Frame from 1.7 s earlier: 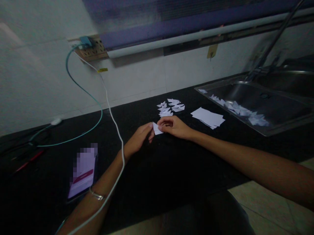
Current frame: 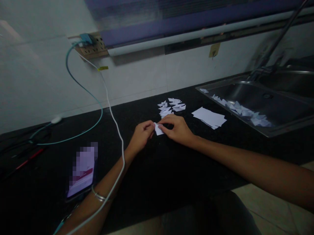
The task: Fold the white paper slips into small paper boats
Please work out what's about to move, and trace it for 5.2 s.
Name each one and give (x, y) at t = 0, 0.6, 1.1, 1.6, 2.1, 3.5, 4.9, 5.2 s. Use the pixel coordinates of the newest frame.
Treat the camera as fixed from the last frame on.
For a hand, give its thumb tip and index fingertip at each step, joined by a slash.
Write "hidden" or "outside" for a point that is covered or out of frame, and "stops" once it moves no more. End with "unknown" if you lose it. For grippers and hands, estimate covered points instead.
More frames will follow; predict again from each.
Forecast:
small folded white paper slip: (158, 129) (158, 130) (156, 132) (158, 131) (159, 134) hidden (159, 132) (155, 121)
left hand: (157, 125)/(155, 132) (157, 127)/(154, 134) (156, 126)/(152, 134) (155, 124)/(154, 130) (157, 125)/(154, 134) (157, 125)/(152, 136) (162, 130)/(159, 137) (157, 121)/(155, 130)
right hand: (160, 126)/(157, 126) (159, 128)/(157, 129) (159, 132)/(154, 132) (157, 129)/(157, 124) (156, 132)/(158, 130) (155, 137)/(154, 132) (159, 125)/(161, 119) (160, 123)/(158, 119)

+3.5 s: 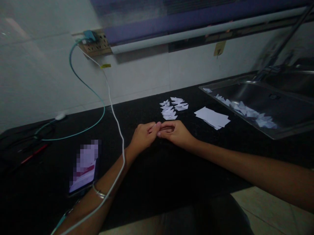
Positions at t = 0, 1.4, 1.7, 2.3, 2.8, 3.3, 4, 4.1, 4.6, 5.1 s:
small folded white paper slip: hidden (161, 131) (157, 120) (159, 122) (156, 119) (156, 119) (159, 121) (159, 121) (157, 122) (156, 120)
left hand: (159, 124)/(153, 135) (163, 129)/(160, 136) (158, 120)/(156, 129) (161, 123)/(159, 135) (159, 120)/(157, 132) (159, 120)/(157, 131) (160, 122)/(159, 133) (160, 123)/(160, 133) (162, 125)/(160, 135) (163, 122)/(162, 133)
right hand: (157, 136)/(156, 131) (161, 124)/(163, 118) (162, 122)/(160, 118) (167, 124)/(159, 120) (165, 128)/(156, 120) (165, 131)/(158, 121) (162, 125)/(162, 127) (163, 125)/(163, 127) (165, 124)/(162, 123) (165, 125)/(157, 125)

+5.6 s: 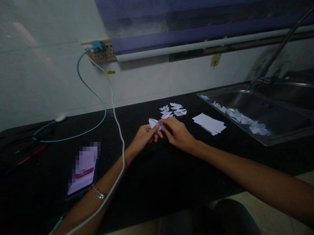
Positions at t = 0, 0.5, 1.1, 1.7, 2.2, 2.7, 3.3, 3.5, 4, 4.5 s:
small folded white paper slip: (155, 124) (155, 124) (155, 124) (154, 126) (156, 125) (156, 124) (164, 134) (165, 138) stops
left hand: (161, 124)/(161, 134) (161, 124)/(162, 134) (158, 125)/(160, 130) (161, 125)/(158, 137) (160, 124)/(157, 136) (160, 124)/(158, 135) (165, 134)/(165, 137) (168, 138)/(165, 142) (168, 138)/(165, 141) (169, 139)/(162, 145)
right hand: (165, 129)/(158, 125) (164, 126)/(161, 125) (167, 127)/(158, 126) (168, 129)/(158, 128) (160, 129)/(164, 131) (162, 125)/(163, 122) (160, 129)/(160, 130) (160, 131)/(159, 130) (159, 130)/(161, 130) (159, 129)/(164, 129)

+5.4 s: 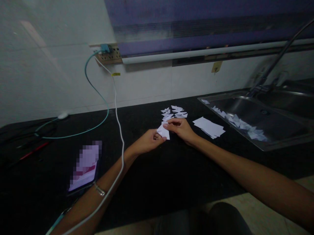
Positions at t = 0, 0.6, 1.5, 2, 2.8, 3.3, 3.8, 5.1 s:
left hand: (168, 138)/(162, 141) (154, 131)/(155, 133) (162, 126)/(159, 124) (158, 127)/(158, 125) (160, 127)/(157, 136) (160, 125)/(159, 137) (155, 122)/(157, 136) (162, 131)/(162, 136)

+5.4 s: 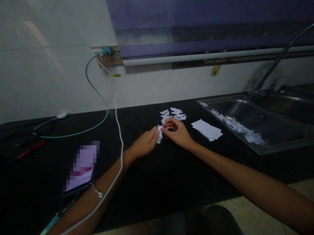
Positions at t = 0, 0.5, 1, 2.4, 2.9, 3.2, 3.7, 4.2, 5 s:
small folded white paper slip: (159, 134) (159, 134) (160, 137) (159, 135) (160, 135) (161, 134) (158, 137) (155, 128) (158, 128)
left hand: (160, 132)/(160, 136) (160, 132)/(158, 138) (160, 132)/(158, 140) (159, 134)/(156, 136) (159, 134)/(157, 136) (163, 134)/(159, 137) (161, 129)/(156, 136) (154, 120)/(152, 128) (162, 130)/(158, 140)
right hand: (161, 130)/(165, 127) (161, 131)/(162, 130) (162, 135)/(161, 134) (161, 132)/(163, 124) (161, 131)/(165, 125) (163, 130)/(170, 125) (160, 132)/(166, 130) (157, 137)/(157, 137) (159, 138)/(162, 139)

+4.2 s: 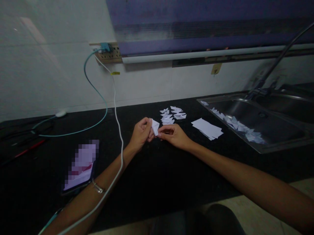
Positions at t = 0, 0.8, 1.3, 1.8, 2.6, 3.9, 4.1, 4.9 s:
small folded white paper slip: (155, 127) (157, 127) (155, 124) (157, 123) (157, 124) (155, 128) (160, 132) (160, 130)
left hand: (154, 119)/(152, 127) (162, 129)/(158, 138) (156, 125)/(152, 134) (158, 126)/(156, 135) (159, 127)/(159, 122) (157, 130)/(155, 127) (158, 133)/(158, 129) (165, 132)/(163, 139)
right hand: (157, 136)/(157, 136) (159, 137)/(162, 138) (159, 131)/(159, 131) (159, 132)/(160, 132) (161, 135)/(164, 136) (156, 137)/(161, 131) (161, 135)/(160, 128) (164, 128)/(159, 125)

